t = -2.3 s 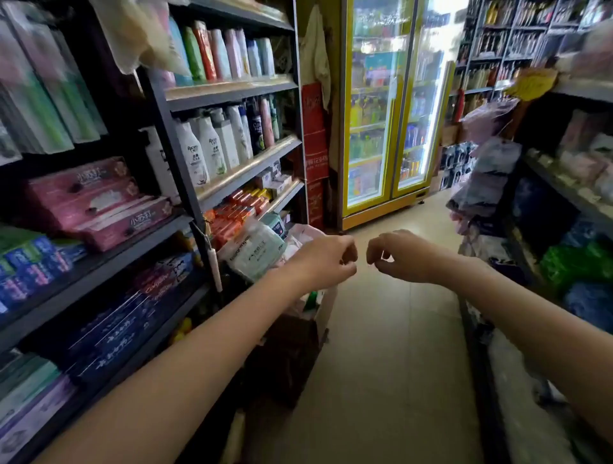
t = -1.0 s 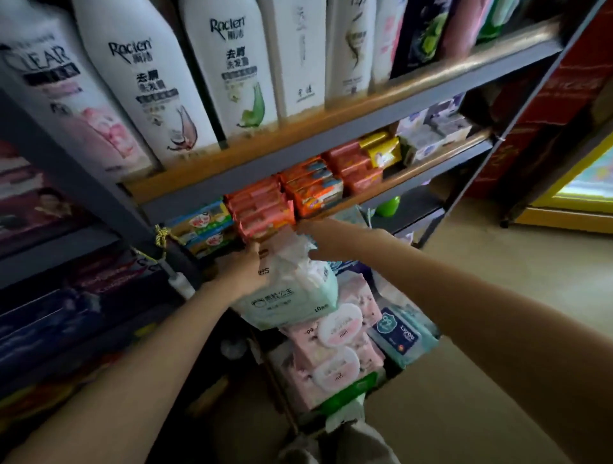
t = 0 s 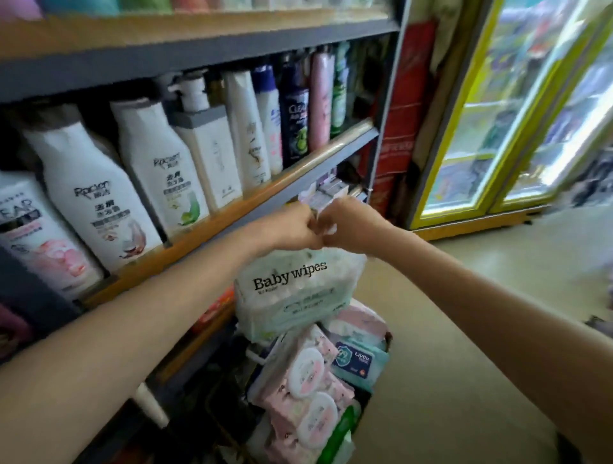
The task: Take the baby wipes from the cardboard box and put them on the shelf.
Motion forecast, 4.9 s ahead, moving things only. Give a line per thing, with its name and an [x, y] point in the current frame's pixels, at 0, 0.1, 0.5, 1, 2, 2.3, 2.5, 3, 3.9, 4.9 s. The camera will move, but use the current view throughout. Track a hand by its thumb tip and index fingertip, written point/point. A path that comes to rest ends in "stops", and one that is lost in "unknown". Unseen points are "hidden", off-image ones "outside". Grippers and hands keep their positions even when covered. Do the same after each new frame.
pale green Baby wipes bag: [299, 290] [347, 266] outside hidden hidden hidden hidden hidden hidden hidden
left hand: [319, 244]/[308, 244] [377, 225]/[368, 227] outside unknown
right hand: [318, 233]/[317, 231] [376, 211]/[373, 210] outside unknown

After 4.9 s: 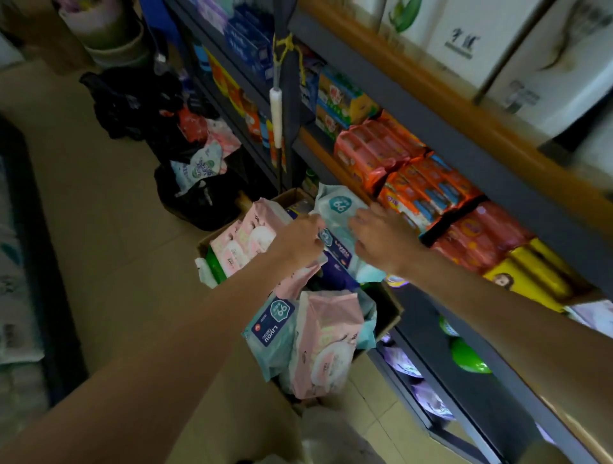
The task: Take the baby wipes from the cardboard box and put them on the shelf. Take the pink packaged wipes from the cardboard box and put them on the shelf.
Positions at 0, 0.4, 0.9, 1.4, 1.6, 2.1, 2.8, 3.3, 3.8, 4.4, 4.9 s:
blue Liyou wipes pack: [343, 232] [350, 227] outside hidden hidden hidden hidden hidden hidden hidden hidden
pink wipes pack with oval lid: [324, 342] [324, 342] [324, 342] [324, 342] [324, 342] [324, 342] [324, 342] [324, 342] [324, 342] [319, 345] [260, 342]
left hand: [316, 236]/[321, 222] [347, 250]/[356, 223] outside unknown
right hand: [359, 242]/[355, 225] [367, 230]/[367, 230] unknown

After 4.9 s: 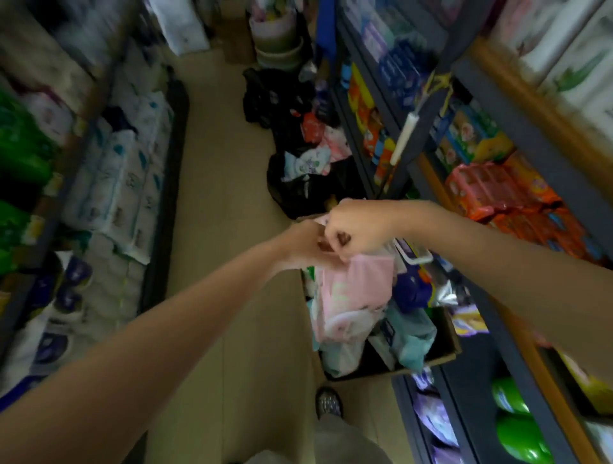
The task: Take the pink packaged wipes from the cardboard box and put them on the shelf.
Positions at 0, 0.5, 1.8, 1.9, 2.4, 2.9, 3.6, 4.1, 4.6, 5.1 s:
pink wipes pack with oval lid: [352, 292] outside hidden hidden hidden hidden hidden hidden hidden hidden

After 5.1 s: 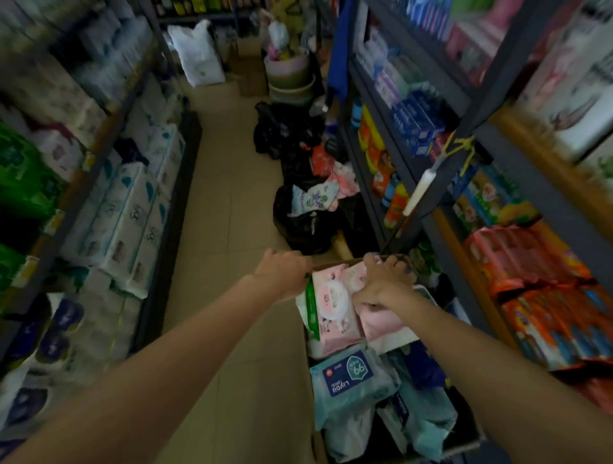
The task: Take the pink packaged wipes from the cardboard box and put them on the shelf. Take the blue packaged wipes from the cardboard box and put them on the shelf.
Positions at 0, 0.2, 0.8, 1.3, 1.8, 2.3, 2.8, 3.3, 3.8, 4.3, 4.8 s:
pink wipes pack with oval lid: [381, 306] [336, 289] hidden hidden hidden hidden hidden hidden hidden hidden hidden
left hand: [303, 270]/[310, 261] [277, 281]/[279, 228] unknown
right hand: [353, 298]/[367, 254] [304, 283]/[315, 236] unknown

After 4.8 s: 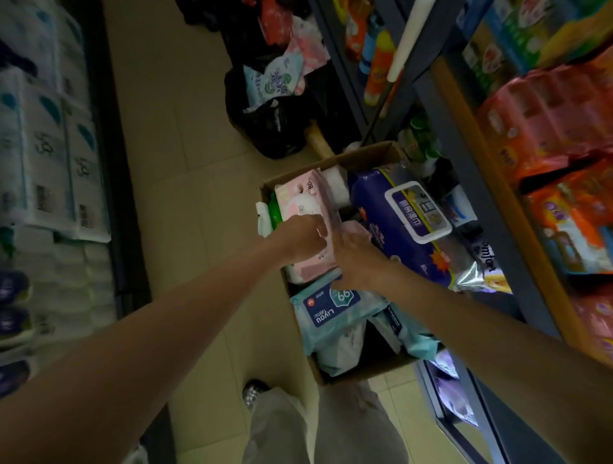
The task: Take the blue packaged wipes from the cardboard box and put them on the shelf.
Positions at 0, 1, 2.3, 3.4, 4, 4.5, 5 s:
blue Liyou wipes pack: [335, 308] [26, 322] hidden hidden hidden hidden hidden
left hand: [318, 239]/[325, 233] outside unknown
right hand: [331, 281]/[331, 231] outside unknown

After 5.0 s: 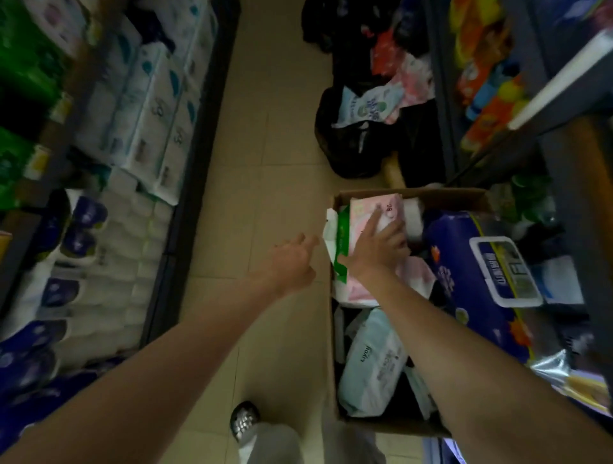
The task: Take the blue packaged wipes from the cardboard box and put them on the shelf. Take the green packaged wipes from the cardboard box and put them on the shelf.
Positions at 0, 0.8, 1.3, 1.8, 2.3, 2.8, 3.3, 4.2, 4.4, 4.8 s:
pink wipes pack with oval lid: [375, 239] [384, 244] [361, 199] hidden hidden hidden hidden hidden hidden hidden
left hand: [308, 267]/[315, 236] [332, 275]/[334, 249] [364, 215]/[331, 197] unknown
right hand: [337, 257]/[381, 208] [356, 262]/[385, 209] [340, 199]/[384, 118] unknown

